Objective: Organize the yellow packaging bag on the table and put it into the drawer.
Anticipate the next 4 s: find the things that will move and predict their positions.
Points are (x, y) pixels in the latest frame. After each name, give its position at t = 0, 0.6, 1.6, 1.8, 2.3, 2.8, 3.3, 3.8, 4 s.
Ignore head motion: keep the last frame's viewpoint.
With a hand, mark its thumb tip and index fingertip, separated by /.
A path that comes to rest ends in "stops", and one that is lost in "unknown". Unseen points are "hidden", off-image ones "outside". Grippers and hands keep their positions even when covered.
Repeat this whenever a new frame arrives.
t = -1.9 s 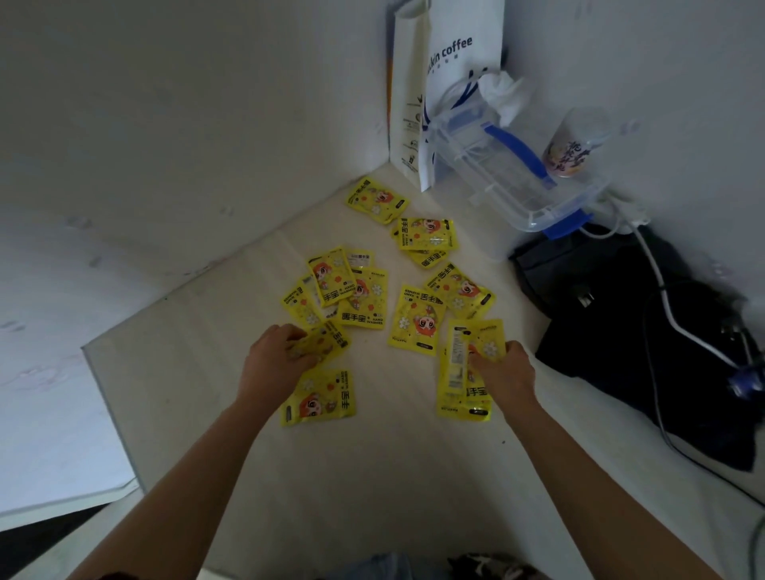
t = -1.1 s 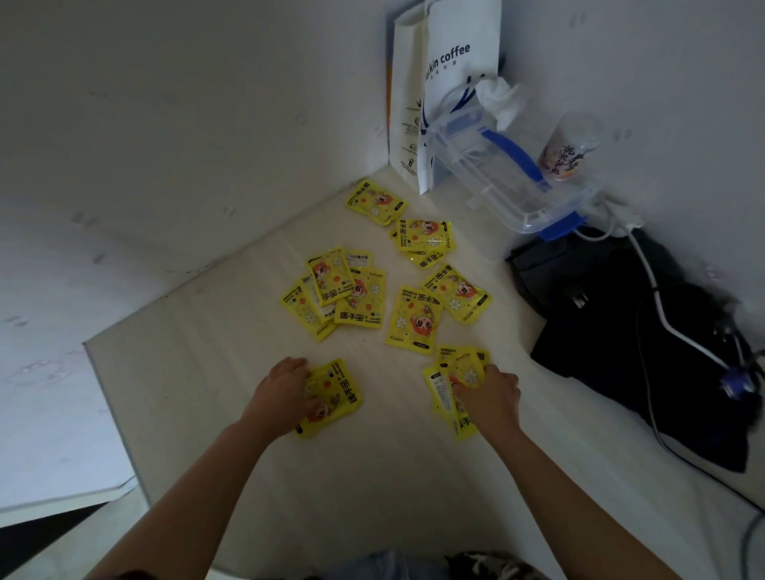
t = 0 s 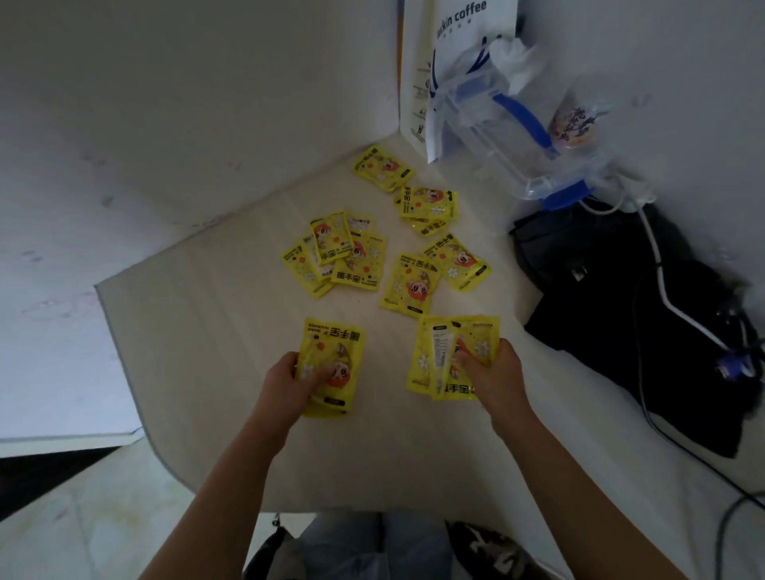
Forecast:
bunch of yellow packets: (330, 366) (329, 439) outside outside outside outside outside outside outside
bunch of yellow packets: (454, 356) (450, 444) outside outside outside outside outside outside outside
left hand: (336, 367)/(324, 365) (333, 435)/(337, 424) outside outside outside outside outside outside outside
right hand: (457, 351)/(473, 347) (454, 444)/(475, 435) outside outside outside outside outside outside outside

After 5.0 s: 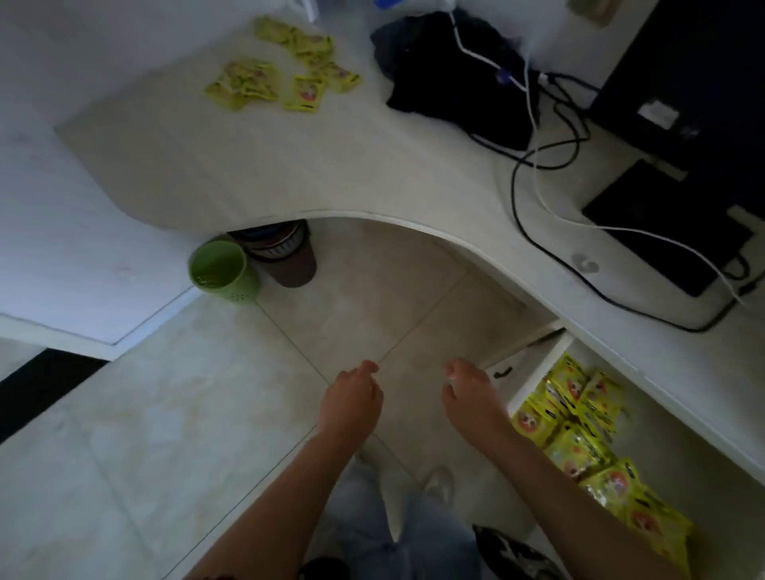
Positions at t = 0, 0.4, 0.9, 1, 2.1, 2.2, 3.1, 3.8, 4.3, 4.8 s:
bunch of yellow packets: (241, 75) (241, 75) (241, 75) (241, 75) (241, 75) (241, 75) (236, 74) (216, 80) (222, 82) (224, 82)
bunch of yellow packets: (305, 93) (305, 93) (305, 93) (305, 93) (305, 93) (303, 95) (305, 108) (297, 91) (271, 95) (265, 92)
left hand: (375, 378)/(378, 363) (269, 306)/(275, 295) (222, 214)/(226, 208) (223, 198)/(226, 193) (209, 82)/(213, 85) (213, 79)/(215, 82) (245, 68)/(223, 80) (224, 80)/(209, 81) (223, 76)/(221, 82) (227, 74)/(225, 80)
right hand: (450, 386)/(447, 372) (350, 305)/(351, 293) (300, 201)/(300, 194) (296, 180)/(295, 173) (292, 78)/(302, 83) (292, 75)/(313, 86) (289, 95)/(313, 84) (282, 72)/(295, 85) (257, 73)/(277, 83) (255, 74)/(272, 72)

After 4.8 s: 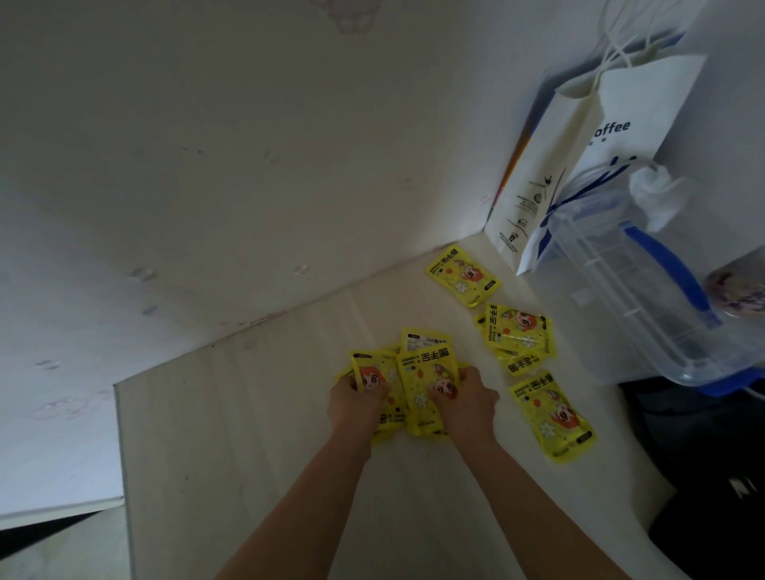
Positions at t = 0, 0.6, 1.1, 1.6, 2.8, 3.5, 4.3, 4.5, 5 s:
bunch of yellow packets: (378, 386) (370, 396) (365, 395) (365, 393) (364, 393) (372, 395) (419, 497) (431, 579) outside
bunch of yellow packets: (429, 386) (442, 400) (437, 380) (431, 370) (423, 377) (435, 381) (524, 506) outside outside
left hand: (388, 384)/(380, 384) (381, 395)/(363, 393) (369, 396)/(364, 395) (373, 392)/(358, 390) (369, 393)/(360, 393) (372, 391)/(358, 391) (417, 484)/(409, 474) (425, 553)/(418, 542) outside
right hand: (430, 389)/(454, 379) (444, 399)/(470, 389) (439, 376)/(447, 379) (431, 361)/(441, 366) (419, 368)/(430, 373) (433, 375)/(443, 373) (540, 517)/(551, 502) outside outside

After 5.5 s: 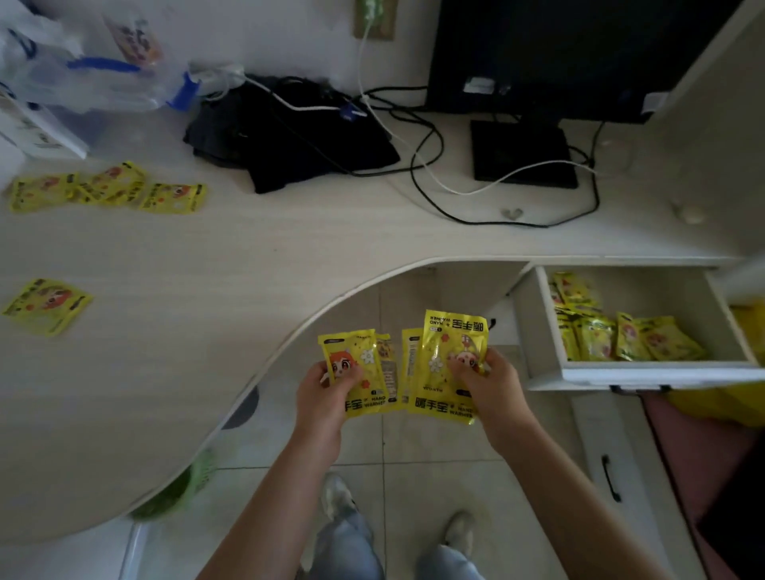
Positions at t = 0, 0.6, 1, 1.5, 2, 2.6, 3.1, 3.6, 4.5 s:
bunch of yellow packets: (359, 372) (564, 392) (602, 348) (623, 329) (624, 322) (629, 308) (621, 289) (621, 289) hidden
bunch of yellow packets: (446, 365) (725, 413) (750, 361) (743, 316) (704, 317) (689, 307) (717, 273) (706, 280) hidden
left hand: (361, 370)/(354, 365) (591, 395)/(576, 386) (627, 345)/(614, 340) (644, 321)/(628, 321) (646, 310)/(601, 307) (643, 318)/(617, 303) (626, 310)/(617, 300) (566, 364)/(551, 353) (360, 482)/(342, 474)
right hand: (450, 358)/(452, 354) (704, 404)/(698, 400) (733, 358)/(729, 356) (724, 314)/(724, 316) (690, 316)/(689, 317) (688, 319)/(682, 311) (694, 287)/(681, 275) (616, 327)/(594, 315) (403, 379)/(383, 369)

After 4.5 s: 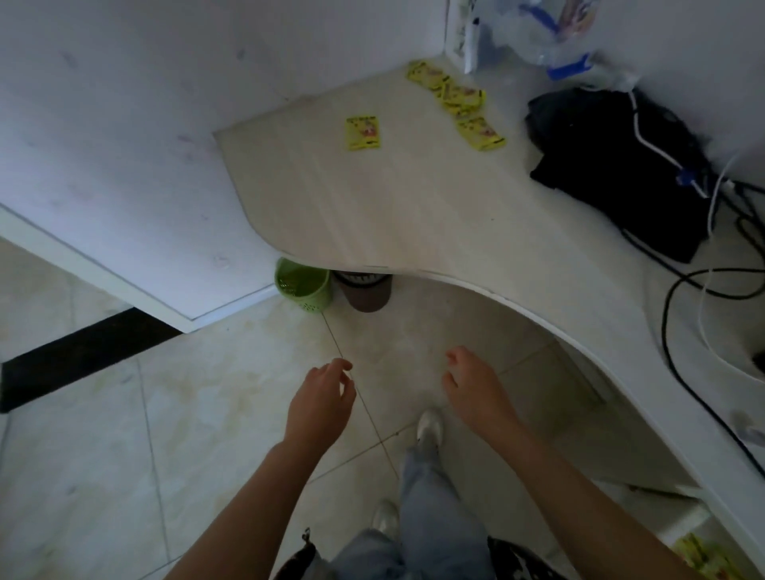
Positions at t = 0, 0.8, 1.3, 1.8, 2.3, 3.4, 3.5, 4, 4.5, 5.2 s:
bunch of yellow packets: (362, 132) (362, 132) (362, 132) (363, 130) (370, 133) (413, 72) (424, 67) (432, 71) (422, 90) (417, 106)
bunch of yellow packets: (480, 133) (480, 133) (480, 133) (474, 129) (476, 140) (459, 97) (457, 95) (454, 108) stops
left hand: (351, 375)/(351, 359) (376, 209)/(377, 207) (353, 148)/(352, 149) (365, 123)/(342, 124) (379, 128)/(353, 114) (413, 77)/(406, 74) (419, 71)/(415, 63) (435, 69)/(431, 68) (429, 89)/(425, 70) (424, 102)/(410, 93)
right hand: (449, 371)/(447, 352) (448, 189)/(446, 183) (438, 141)/(439, 138) (468, 125)/(478, 116) (473, 127)/(486, 118) (460, 84)/(469, 82) (456, 83)/(466, 81) (459, 89)/(460, 81) (461, 102)/(471, 96) (453, 101)/(467, 98)

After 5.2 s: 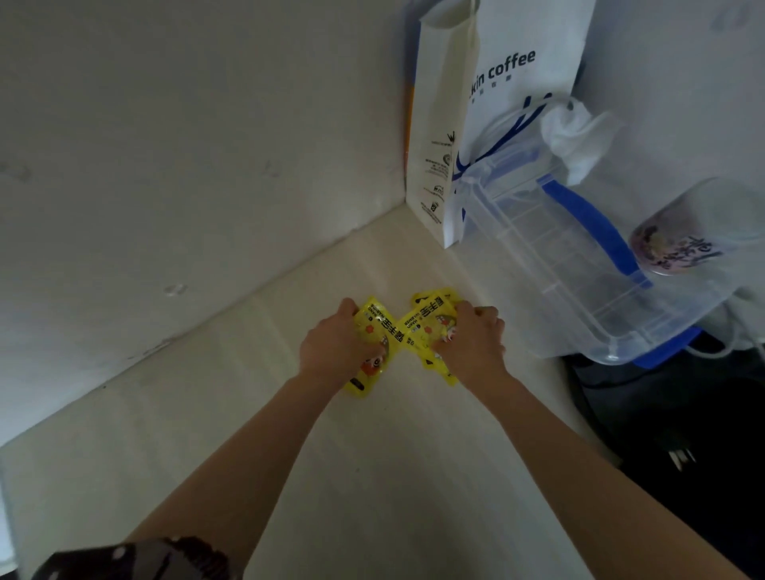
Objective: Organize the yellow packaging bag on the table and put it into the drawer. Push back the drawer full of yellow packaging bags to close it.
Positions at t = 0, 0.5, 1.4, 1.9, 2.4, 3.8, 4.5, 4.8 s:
bunch of yellow packets: (371, 347) (354, 370) outside outside outside outside outside outside
bunch of yellow packets: (433, 330) (429, 333) outside outside hidden outside outside outside
left hand: (382, 345)/(357, 321) (367, 365)/(339, 352) outside/(309, 572) outside outside outside outside outside
right hand: (433, 338)/(455, 319) (422, 345)/(444, 326) outside/(471, 553) outside outside outside unknown

